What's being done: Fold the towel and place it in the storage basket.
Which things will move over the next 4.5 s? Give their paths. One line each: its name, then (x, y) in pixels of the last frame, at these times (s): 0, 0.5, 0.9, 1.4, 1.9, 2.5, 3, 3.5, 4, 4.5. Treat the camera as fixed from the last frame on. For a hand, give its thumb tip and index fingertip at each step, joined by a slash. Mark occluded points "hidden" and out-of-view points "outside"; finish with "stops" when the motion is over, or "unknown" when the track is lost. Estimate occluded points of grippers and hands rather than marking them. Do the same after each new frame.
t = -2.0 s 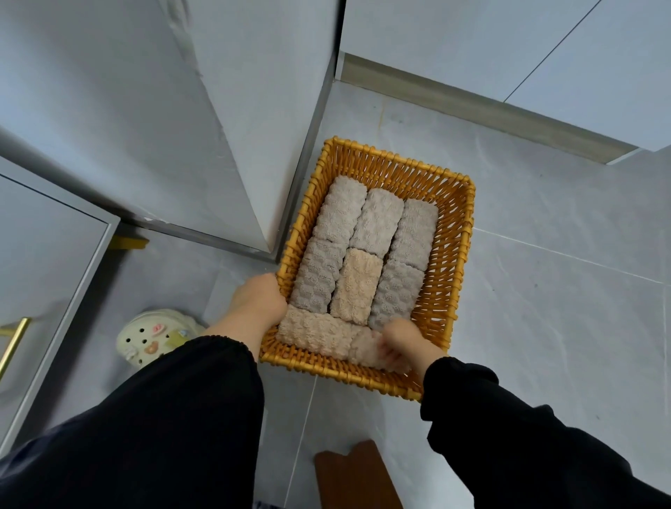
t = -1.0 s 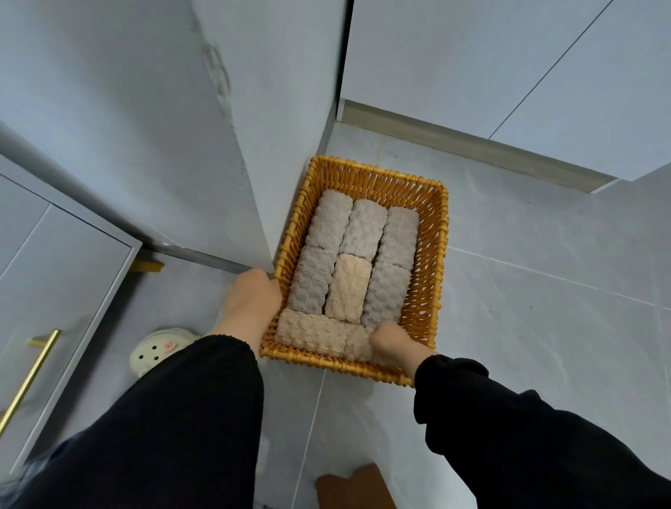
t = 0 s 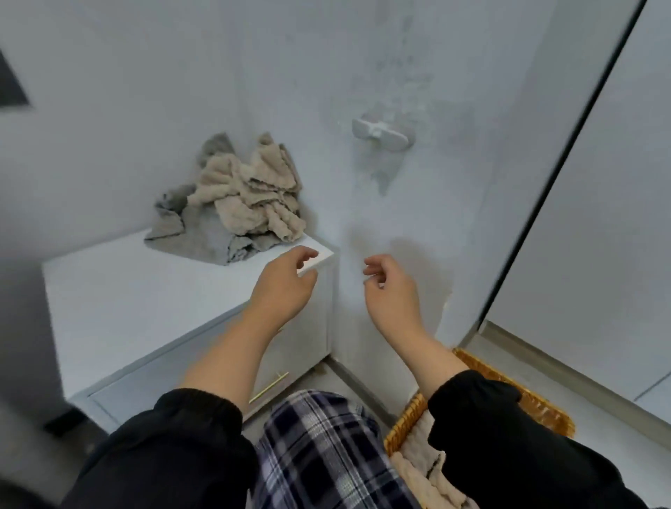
gray textured towel: (194, 233) (194, 233) (194, 233) (166, 203) (176, 213) (115, 236) (147, 251) (177, 256) (219, 299) (239, 284)
left hand: (311, 266)/(317, 249) (187, 276)/(180, 253) (188, 279)/(165, 254) (169, 272)/(130, 246) (200, 242)/(143, 208) (87, 234)/(94, 233) (136, 240)/(125, 231) (155, 241)/(161, 227) (197, 269)/(203, 286) (198, 278)/(206, 281)
right hand: (374, 278)/(363, 259) (251, 268)/(247, 248) (224, 248)/(222, 221) (197, 183)/(193, 194) (178, 136)/(178, 144) (212, 255)/(203, 201) (236, 222)/(224, 192) (223, 243)/(238, 214) (221, 243)/(215, 234) (245, 219)/(252, 238)

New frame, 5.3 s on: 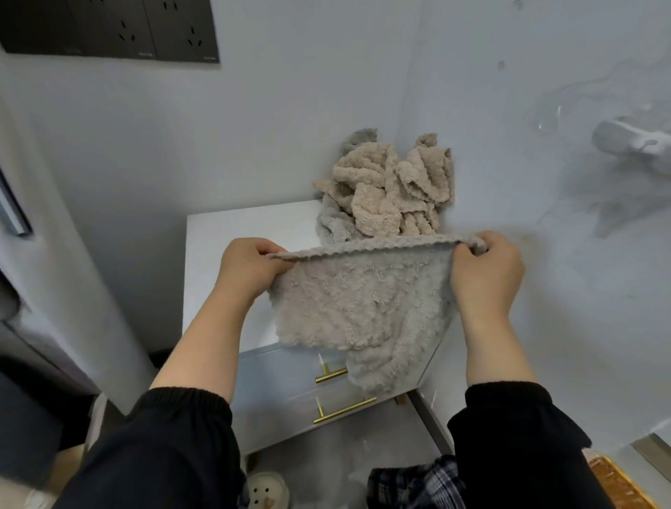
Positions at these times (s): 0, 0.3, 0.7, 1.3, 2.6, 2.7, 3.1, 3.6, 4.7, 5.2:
gray textured towel: (369, 302) (378, 313) (355, 357) (337, 337) (343, 310) (345, 309) (344, 306) (327, 284) (327, 293) (330, 289)
left hand: (289, 264)/(292, 261) (348, 299)/(364, 289) (281, 261)/(279, 271) (244, 284)/(254, 290) (261, 283)/(267, 286) (254, 308)/(267, 316) (312, 314)/(300, 289) (287, 278)/(281, 257) (278, 292)/(288, 293) (328, 327)/(319, 278)
right hand: (472, 248)/(469, 262) (425, 260)/(417, 267) (446, 253)/(464, 268) (430, 278)/(447, 293) (446, 296)/(429, 278) (442, 306)/(426, 294) (387, 298)/(381, 288) (349, 281)/(357, 264) (365, 302)/(360, 292) (397, 301)/(381, 290)

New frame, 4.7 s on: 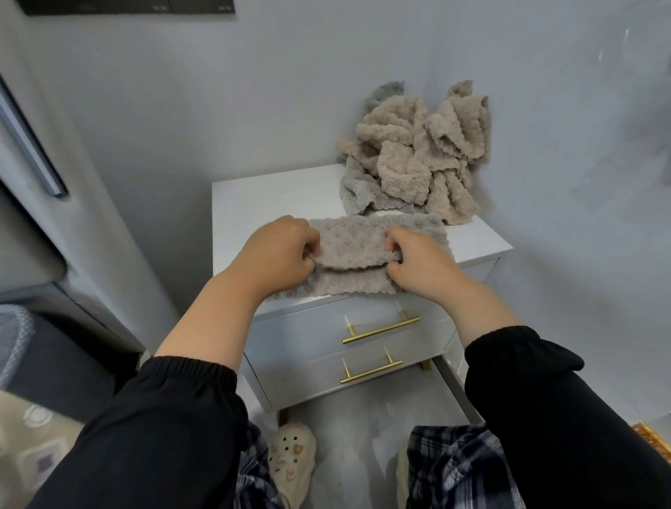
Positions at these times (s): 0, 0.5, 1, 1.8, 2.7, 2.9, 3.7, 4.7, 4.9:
gray textured towel: (353, 255) (355, 252) (357, 251) (366, 257) (417, 270) (413, 271) (388, 281) (369, 266) (370, 278)
left hand: (303, 254)/(313, 255) (354, 290)/(345, 241) (345, 269)/(341, 237) (358, 267)/(360, 247) (394, 238)/(367, 205) (395, 249)/(385, 230) (360, 204)/(374, 223) (317, 194)/(333, 198) (330, 214)/(336, 226)
right hand: (392, 264)/(387, 254) (425, 264)/(408, 253) (445, 266)/(425, 268) (448, 248)/(462, 271) (431, 210)/(432, 208) (415, 216)/(434, 208) (421, 231)/(420, 223) (415, 180)/(402, 188) (404, 222)/(394, 217)

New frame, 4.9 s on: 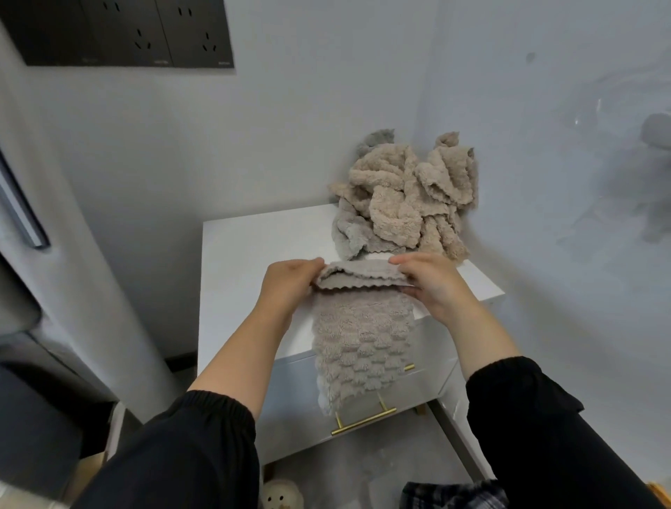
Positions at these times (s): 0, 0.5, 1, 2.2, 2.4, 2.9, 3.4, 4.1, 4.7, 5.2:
gray textured towel: (363, 325) (361, 330) (361, 329) (365, 311) (366, 317) (364, 317) (363, 282) (369, 300) (369, 302) (429, 286)
left hand: (322, 260)/(328, 272) (321, 284)/(326, 293) (331, 296)/(318, 262) (324, 281)/(328, 275) (336, 296)/(332, 291) (332, 292)/(322, 282) (321, 271)/(334, 247) (345, 286)/(335, 297) (352, 309)/(341, 295) (421, 290)/(414, 269)
right hand: (397, 267)/(386, 263) (400, 293)/(393, 290) (387, 287)/(389, 258) (404, 281)/(395, 265) (405, 295)/(395, 281) (388, 295)/(392, 275) (403, 270)/(388, 236) (381, 288)/(390, 295) (384, 306)/(392, 284) (470, 245)/(465, 277)

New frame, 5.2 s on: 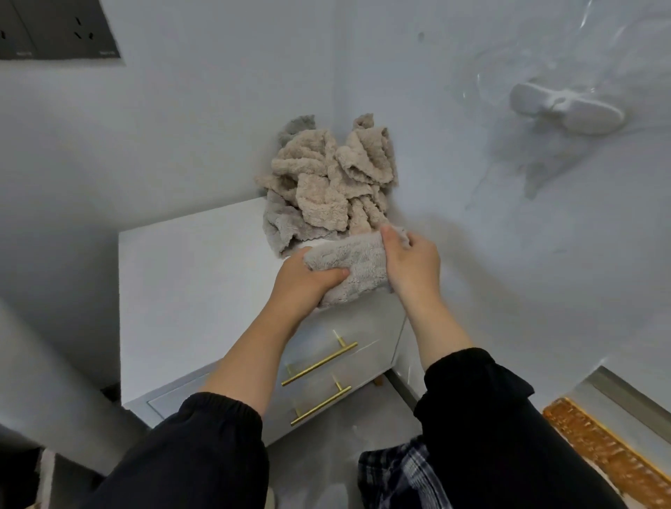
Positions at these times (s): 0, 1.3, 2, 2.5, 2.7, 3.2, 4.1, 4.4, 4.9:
gray textured towel: (354, 265) outside (554, 457) (543, 446) (539, 440) (532, 441) stops
left hand: (347, 270)/(339, 251) (665, 440)/(653, 442) (485, 460)/(481, 467) (492, 465)/(486, 467) (494, 467)/(487, 468) (494, 471)/(485, 468) (524, 465)/(511, 463) (554, 453)/(549, 453) (566, 367)/(564, 312)
right hand: (385, 221)/(386, 252) outside (571, 459)/(571, 461) (567, 449)/(573, 453) (560, 449)/(563, 440) (528, 445)/(551, 434) (547, 462)/(574, 442) (576, 443)/(603, 416) (626, 401)/(647, 351)

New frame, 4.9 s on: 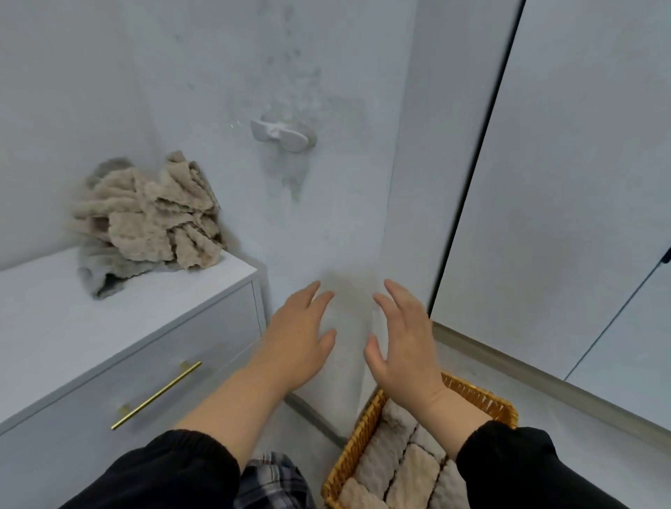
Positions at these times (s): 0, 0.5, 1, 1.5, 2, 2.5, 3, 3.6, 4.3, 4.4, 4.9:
gray textured towel: (107, 270) (107, 270) (107, 270) (107, 266) (97, 253) (39, 279) (79, 272) (161, 380) (125, 360) (124, 357) (117, 360)
left hand: (336, 321)/(333, 281) (139, 274)/(111, 222) (37, 319)/outside (109, 288)/(84, 280) (55, 265)/(67, 252) outside (11, 253)/(22, 252) (36, 321)/(35, 314) outside outside outside/(1, 321)
right hand: (370, 332)/(375, 293) (191, 284)/(197, 230) (119, 305)/(129, 261) (141, 271)/(147, 229) (129, 238)/(115, 212) (121, 229)/(122, 215) (98, 305)/(90, 274) (192, 288)/(180, 278) (198, 262)/(194, 271) (199, 262)/(197, 272) (196, 269)/(195, 274)

